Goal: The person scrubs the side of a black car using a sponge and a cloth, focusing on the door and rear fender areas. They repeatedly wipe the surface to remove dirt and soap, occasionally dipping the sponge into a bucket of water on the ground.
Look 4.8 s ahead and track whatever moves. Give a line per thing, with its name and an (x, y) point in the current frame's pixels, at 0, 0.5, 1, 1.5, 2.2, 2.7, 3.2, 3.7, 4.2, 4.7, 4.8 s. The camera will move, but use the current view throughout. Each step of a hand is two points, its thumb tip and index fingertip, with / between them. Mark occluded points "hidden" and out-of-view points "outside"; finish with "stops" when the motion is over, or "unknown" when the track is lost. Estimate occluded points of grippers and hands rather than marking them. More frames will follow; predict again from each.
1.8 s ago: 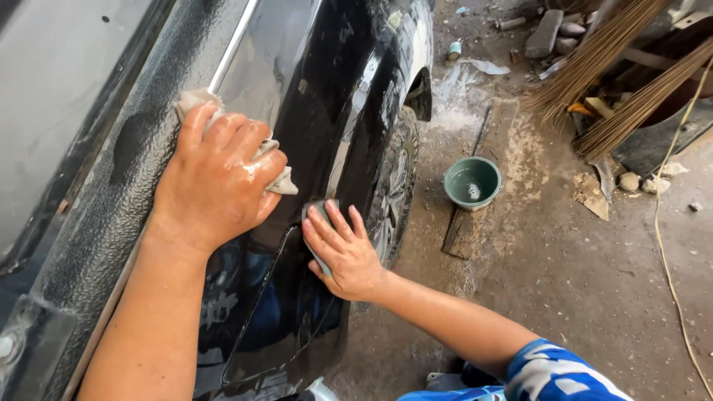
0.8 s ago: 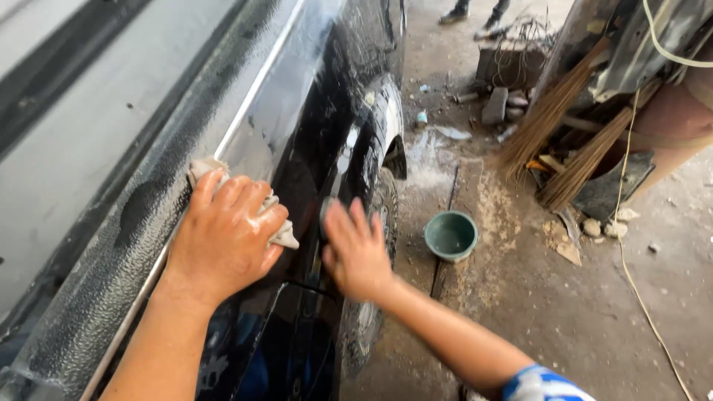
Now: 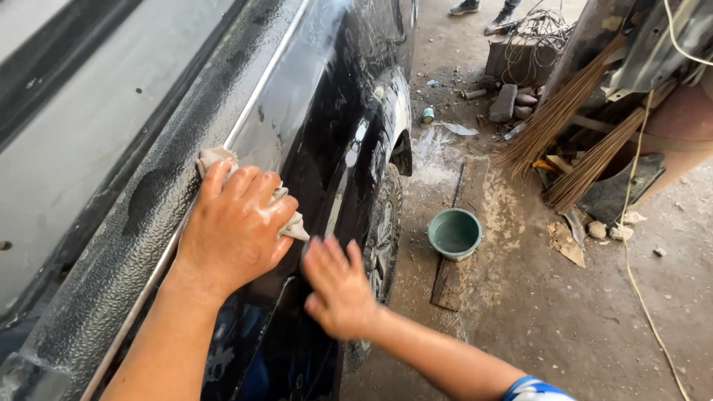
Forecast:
crumpled beige cloth: (253, 193) (253, 191) (259, 183) (259, 183) (259, 181) (260, 181) (264, 180) (267, 184) stops
flat gray sponge pad: (315, 265) hidden hidden hidden (310, 288) (326, 264) (340, 212) (353, 159) hidden hidden hidden
left hand: (284, 234)/(283, 207) (289, 233)/(283, 207) (296, 227)/(286, 204) (296, 226)/(289, 197) (295, 220)/(289, 198) (297, 225)/(294, 197) (300, 225)/(300, 195) (301, 227)/(302, 196) (299, 228)/(300, 199) stops
right hand: (312, 291)/(311, 244) (317, 254)/(321, 208) (323, 241)/(331, 198) (313, 272)/(317, 226) (325, 307)/(303, 255) (324, 284)/(323, 238) (333, 231)/(337, 190) (336, 188)/(347, 151) (332, 194)/(346, 154) (333, 214)/(344, 173) (319, 266)/(328, 220)

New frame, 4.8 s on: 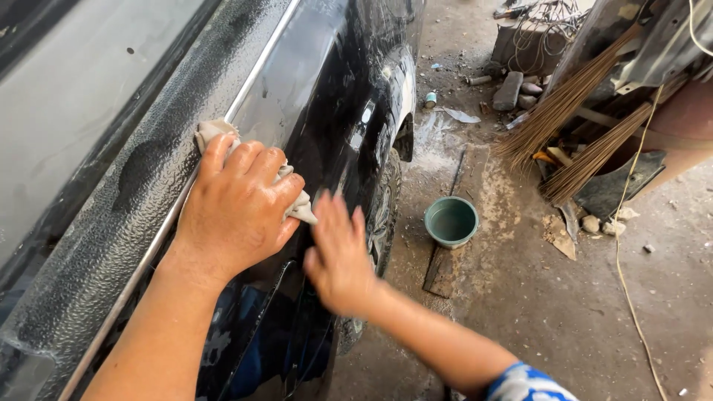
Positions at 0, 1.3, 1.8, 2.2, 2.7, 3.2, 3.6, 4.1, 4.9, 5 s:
crumpled beige cloth: (256, 170) (297, 174) (293, 186) (300, 187) (299, 186) (299, 187) (297, 188) (302, 189) stops
flat gray sponge pad: hidden hidden hidden (369, 142) (362, 151) (355, 160) (357, 147) (359, 158) hidden hidden
left hand: (291, 218)/(289, 187) (316, 207)/(312, 192) (319, 222)/(308, 203) (323, 224)/(315, 204) (323, 224)/(313, 203) (324, 226)/(313, 208) (323, 225)/(312, 204) (325, 228)/(315, 207) (331, 225)/(318, 205) (332, 224)/(318, 204)
right hand: (313, 255)/(322, 206) (317, 217)/(339, 171) (338, 213)/(345, 171) (352, 178)/(361, 135) (340, 191)/(351, 147) (339, 191)/(353, 148) (339, 174)/(356, 134) (339, 193)/(355, 152) (346, 179)/(354, 135) (341, 195)/(350, 148)

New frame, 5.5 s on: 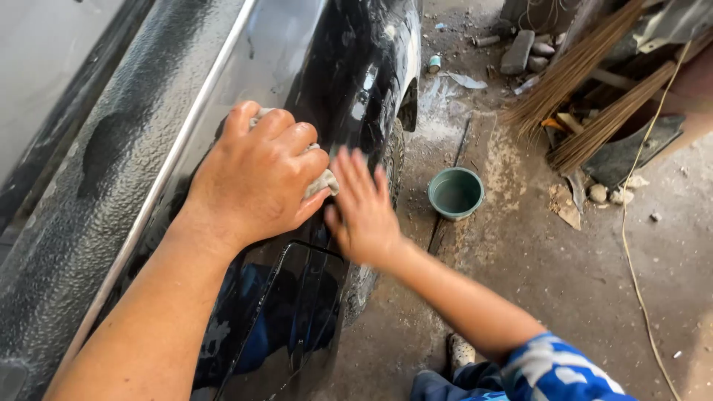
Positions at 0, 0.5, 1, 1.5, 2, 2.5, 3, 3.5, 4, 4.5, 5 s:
flat gray sponge pad: hidden (337, 235) (337, 251) (331, 249) (353, 190) (364, 145) (366, 146) (381, 139) (365, 188) (345, 262) (343, 254)
left hand: (322, 189)/(309, 164) (325, 188)/(309, 164) (326, 184)/(310, 159) (321, 188)/(305, 165) (324, 185)/(306, 166) (325, 191)/(310, 166) (328, 185)/(309, 162) (333, 186)/(316, 165) (333, 177)/(316, 155) (331, 183)/(312, 161) (333, 185)/(316, 163)
right hand: (330, 215)/(335, 165) (348, 245)/(328, 201) (348, 257)/(324, 219) (343, 259)/(315, 223) (348, 221)/(336, 171) (345, 189)/(353, 141) (353, 173)/(363, 131) (365, 156)/(379, 125) (353, 219)/(360, 177) (335, 298)/(338, 253) (336, 293)/(344, 244)

